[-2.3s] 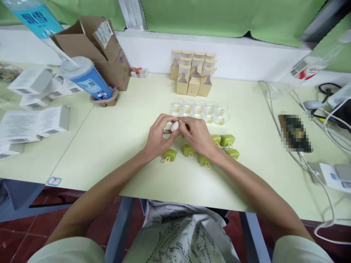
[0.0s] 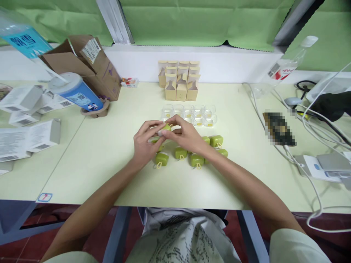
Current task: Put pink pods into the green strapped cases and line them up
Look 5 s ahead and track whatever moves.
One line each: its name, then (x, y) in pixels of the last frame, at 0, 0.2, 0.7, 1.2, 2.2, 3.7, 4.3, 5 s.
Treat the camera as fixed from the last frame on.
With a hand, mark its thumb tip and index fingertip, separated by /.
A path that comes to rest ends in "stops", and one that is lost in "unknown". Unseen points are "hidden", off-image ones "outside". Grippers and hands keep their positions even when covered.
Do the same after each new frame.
green case with yellow strap: (157, 144) (157, 144) (157, 144) (157, 144) (156, 143) (166, 132) stops
green case with yellow strap: (166, 129) (170, 127) (174, 132) (168, 124) (160, 137) (175, 130) stops
pale pink pod: hidden hidden hidden hidden (146, 139) hidden (147, 136) (179, 108)
pale pink pod: (162, 132) (163, 129) (166, 131) (158, 124) (143, 122) hidden (145, 126) (191, 106)
left hand: (168, 134)/(165, 124) (169, 135)/(167, 124) (170, 133)/(168, 128) (154, 122)/(158, 121) (143, 118)/(145, 118) (162, 138)/(167, 134) (152, 136)/(152, 130) (209, 119)/(192, 91)
right hand: (163, 131)/(164, 123) (164, 127)/(164, 126) (170, 126)/(169, 135) (166, 128)/(167, 123) (163, 143)/(161, 145) (180, 130)/(175, 131) (185, 116)/(177, 117) (196, 95)/(192, 105)

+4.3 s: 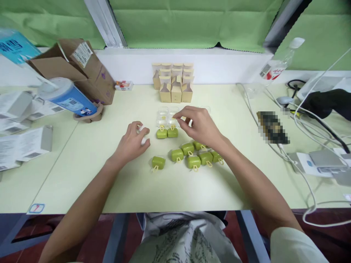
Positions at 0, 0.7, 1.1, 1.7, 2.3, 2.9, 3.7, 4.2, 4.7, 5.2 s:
green case with yellow strap: (158, 162) (158, 162) (158, 162) (159, 164) (182, 166) (171, 158) (165, 157) (161, 156) stops
green case with yellow strap: (176, 155) (176, 155) (176, 155) (176, 155) (176, 155) (176, 155) (177, 154) (194, 163) (190, 163) (180, 157)
pale pink pod: (143, 140) (171, 112) hidden hidden (220, 125) stops
pale pink pod: (140, 130) (185, 109) (193, 114) (219, 119) (226, 119) stops
pale pink pod: hidden hidden hidden hidden (188, 170) (220, 149) (226, 132) stops
pale pink pod: hidden hidden hidden hidden hidden hidden hidden (188, 163) (185, 167) (174, 158)
left hand: (148, 140)/(148, 134) (202, 123)/(184, 95) (208, 130)/(190, 88) (165, 171)/(165, 156) (185, 171)/(187, 153) (175, 161)/(177, 149) (170, 166)/(175, 151) (189, 169)/(192, 161) (188, 168)/(191, 162) (179, 163)/(179, 153)
right hand: (180, 119)/(172, 120) (189, 98)/(186, 109) (191, 107)/(198, 121) (217, 124)/(218, 112) (186, 173)/(178, 160) (217, 153)/(216, 140) (178, 162)/(171, 151) (191, 166)/(193, 159) (190, 165)/(183, 157) (190, 161)/(183, 152)

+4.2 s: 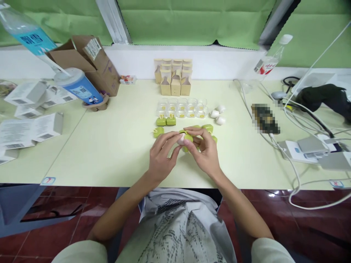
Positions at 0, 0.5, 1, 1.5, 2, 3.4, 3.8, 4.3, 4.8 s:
green case with yellow strap: (187, 140) (185, 142) (175, 136) (167, 156) (163, 198) (171, 133) stops
pale pink pod: (182, 139) (179, 145) (170, 135) (166, 130) (231, 124) (231, 118) stops
left hand: (183, 145)/(185, 136) (183, 146)/(185, 140) (174, 138)/(174, 132) (171, 135)/(166, 128) (170, 197)/(172, 180) (174, 137)/(169, 130) (161, 134)/(159, 129) (155, 135)/(162, 131) (158, 134)/(159, 129)
right hand: (184, 140)/(186, 136) (184, 143)/(178, 137) (184, 139)/(178, 132) (183, 141)/(174, 136) (224, 127)/(226, 119) (237, 120)/(237, 111) (173, 131)/(178, 127) (175, 132)/(171, 133) (176, 130)/(172, 133)

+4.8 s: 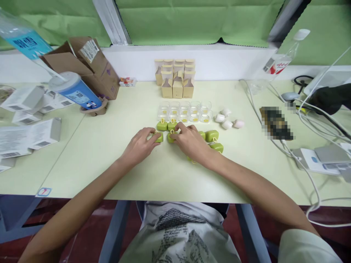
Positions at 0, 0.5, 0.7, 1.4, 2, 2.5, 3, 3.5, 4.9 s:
green case with yellow strap: hidden hidden hidden hidden hidden hidden (186, 142) (190, 126) (199, 122)
left hand: (158, 141)/(160, 136) (158, 139)/(162, 134) (156, 140)/(161, 139) (160, 142)/(163, 138) (163, 138)/(157, 123) (162, 137)/(157, 123) (160, 138)/(153, 122) (164, 138)/(153, 124) (204, 125)/(203, 115)
right hand: (178, 137)/(174, 140) (178, 136)/(172, 128) (177, 136)/(172, 129) (178, 135)/(174, 126) (176, 138)/(173, 128) (174, 137)/(171, 127) (192, 143)/(185, 138) (191, 134)/(185, 125) (197, 128)/(199, 114)

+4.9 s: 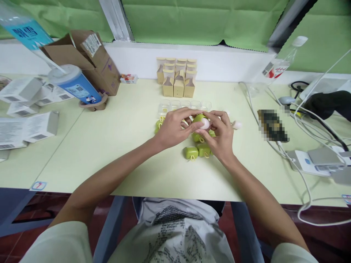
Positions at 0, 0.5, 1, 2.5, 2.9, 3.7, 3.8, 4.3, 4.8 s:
green case with yellow strap: (200, 121) (200, 120) (200, 119) (184, 123) stops
green case with yellow strap: (199, 137) (199, 137) (199, 137) (199, 137) (201, 137) (206, 123) (205, 124) (206, 120) (200, 120)
pale pink pod: (205, 124) (203, 127) (209, 120) (234, 117) stops
left hand: (204, 123)/(203, 115) (198, 123)/(203, 122) (202, 120)/(202, 113) (183, 124)/(183, 125) (182, 108)/(184, 109) (202, 129)/(203, 122) (201, 128)/(203, 123) (208, 126)/(205, 115) (203, 122)/(202, 116)
right hand: (197, 127)/(200, 113) (198, 129)/(194, 119) (206, 124)/(206, 115) (235, 118)/(231, 114) (193, 138)/(198, 127) (199, 125)/(198, 115) (199, 125)/(198, 115) (210, 118)/(202, 114) (199, 128)/(197, 115)

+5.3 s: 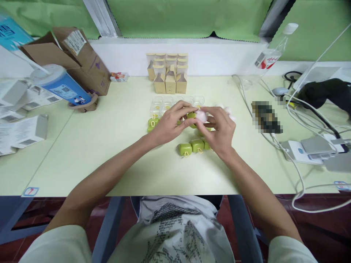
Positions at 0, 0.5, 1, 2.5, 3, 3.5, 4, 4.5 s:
green case with yellow strap: (192, 119) (183, 124) (176, 128) (177, 129) (177, 129) (177, 129) (177, 129) hidden
pale pink pod: (201, 116) (225, 106) (243, 106) (235, 111) (235, 111) (235, 111) (235, 111) hidden
left hand: (197, 122)/(199, 114) (185, 136)/(184, 125) (178, 129)/(178, 123) (157, 132)/(150, 116) (159, 98)/(160, 92) (164, 101)/(166, 98) (165, 99)/(167, 97) (181, 138)/(188, 128)
right hand: (196, 119)/(196, 109) (222, 104)/(222, 96) (238, 106)/(236, 100) (185, 122)/(181, 118) (180, 95)/(178, 92) (179, 97)/(176, 94) (189, 95)/(189, 98) (203, 106)/(199, 108)

